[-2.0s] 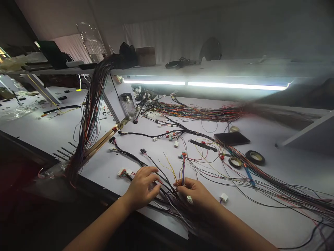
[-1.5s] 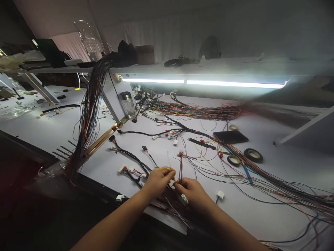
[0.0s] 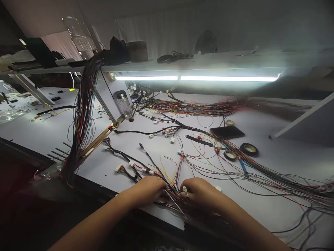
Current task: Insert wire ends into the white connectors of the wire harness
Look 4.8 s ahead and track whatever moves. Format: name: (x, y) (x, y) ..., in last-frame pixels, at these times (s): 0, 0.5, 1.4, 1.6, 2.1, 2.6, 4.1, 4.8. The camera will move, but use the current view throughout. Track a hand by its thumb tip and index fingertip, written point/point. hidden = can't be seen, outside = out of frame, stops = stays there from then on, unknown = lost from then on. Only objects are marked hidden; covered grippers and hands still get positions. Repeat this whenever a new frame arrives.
wire harness with white connectors: (175, 195) (175, 190) (177, 193) (176, 193) (168, 194) (174, 191) (181, 190) (184, 188)
left hand: (164, 191)/(167, 194) (171, 192)/(175, 191) (169, 188)/(169, 193) (169, 189)/(173, 185) (151, 202)/(154, 198) (152, 204)/(156, 204) (175, 192)/(176, 199) (188, 177)/(185, 173)
right hand: (183, 196)/(180, 195) (182, 202)/(176, 190) (190, 196)/(190, 208) (183, 202)/(179, 188) (171, 189)/(166, 186) (164, 183)/(155, 172) (182, 178)/(178, 177) (186, 168)/(184, 168)

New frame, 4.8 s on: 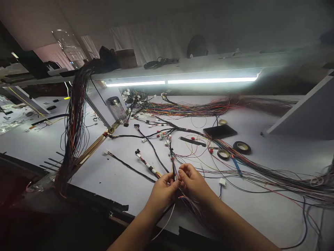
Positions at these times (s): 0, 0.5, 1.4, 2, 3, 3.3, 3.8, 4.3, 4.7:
wire harness with white connectors: (177, 191) (177, 188) (179, 186) (175, 184) (173, 184) stops
slim black hand tool: (193, 142) (193, 142) (193, 142) (191, 140) (181, 178) (180, 178) (179, 178) (179, 178) (177, 179)
left hand: (181, 180)/(179, 176) (169, 177)/(171, 182) (176, 163)/(173, 169) (169, 158)/(169, 160) (168, 159)/(167, 161) stops
right hand: (179, 171)/(177, 171) (188, 201)/(183, 210) (233, 162)/(225, 161) (194, 142)/(195, 139) (190, 190)/(180, 175) (189, 190)/(179, 174) (187, 187)/(177, 174) (186, 186)/(177, 173) (187, 193)/(175, 176)

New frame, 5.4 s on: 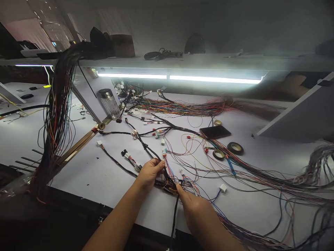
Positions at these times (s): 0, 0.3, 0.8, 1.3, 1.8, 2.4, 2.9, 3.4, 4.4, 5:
slim black hand tool: (177, 188) (181, 189) (177, 183) (179, 185) (187, 178) (212, 155) stops
left hand: (166, 161)/(164, 165) (165, 160)/(164, 165) (165, 161)/(164, 166) (166, 162)/(163, 167) (166, 160)/(163, 167) (169, 184)/(174, 178) (163, 177)/(171, 175) (169, 183)/(172, 190) (164, 175)/(163, 178) (160, 170)/(163, 166)
right hand: (191, 207)/(177, 185) (192, 199)/(179, 183) (187, 195)/(175, 178) (194, 203)/(177, 184) (201, 194)/(187, 177) (172, 191)/(167, 179) (176, 181)/(176, 175) (172, 187)/(173, 188) (175, 189)/(175, 192) (170, 184)/(166, 173)

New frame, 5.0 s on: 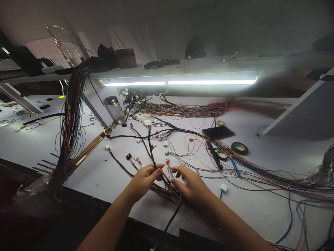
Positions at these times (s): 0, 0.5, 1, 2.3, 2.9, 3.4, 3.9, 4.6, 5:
wire harness with white connectors: (170, 191) (166, 187) (164, 187) (167, 191) (171, 201) (174, 199) (177, 195) (179, 190) (182, 188)
left hand: (162, 169)/(166, 166) (154, 168)/(159, 169) (151, 160)/(153, 166) (151, 190)/(155, 178) (154, 212)/(157, 214) (163, 182)/(164, 183) (155, 178)/(155, 181) (171, 181)/(167, 181) (169, 181)/(172, 181)
right hand: (173, 183)/(168, 173) (163, 172)/(160, 176) (151, 210)/(155, 220) (186, 234)/(193, 241) unknown

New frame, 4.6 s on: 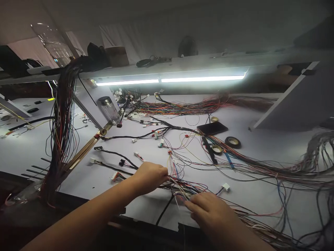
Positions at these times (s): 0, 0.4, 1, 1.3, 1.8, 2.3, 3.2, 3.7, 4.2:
wire harness with white connectors: (176, 187) (179, 184) (177, 192) (176, 192) (176, 190) (175, 189) (175, 194) (174, 197) (176, 198)
left hand: (168, 178)/(164, 179) (166, 179)/(169, 178) (161, 193)/(170, 187) (160, 189)/(165, 194) (160, 187)/(163, 181) (161, 189)/(161, 191) (163, 183)/(156, 196) (164, 197)/(168, 198) (166, 200)/(168, 203)
right hand: (194, 212)/(184, 209) (201, 183)/(197, 184) (199, 198)/(196, 201) (194, 200)/(190, 205) (205, 194)/(206, 198) (208, 193)/(206, 195) (214, 201)/(208, 203) (211, 204)/(206, 205) (211, 207)/(207, 206)

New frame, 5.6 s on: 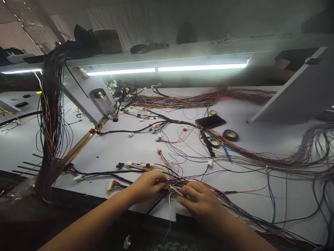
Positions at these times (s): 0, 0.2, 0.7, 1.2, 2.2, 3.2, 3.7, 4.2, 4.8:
wire harness with white connectors: (175, 185) (175, 184) (174, 184) (173, 186) (169, 184) (160, 178) (165, 174) (170, 178) (169, 179)
left hand: (166, 186)/(169, 186) (164, 184)/(170, 185) (163, 186)/(168, 186) (162, 184)/(167, 178) (159, 181)/(162, 182) (151, 178)/(157, 173) (133, 203)/(134, 209) (137, 187)/(141, 176) (147, 192)/(147, 186)
right hand: (183, 202)/(178, 204) (183, 180)/(178, 177) (174, 162)/(176, 164) (183, 168)/(184, 168) (178, 179)/(176, 181) (164, 180)/(162, 179) (167, 165)/(164, 157) (168, 214)/(149, 187) (168, 151)/(172, 155)

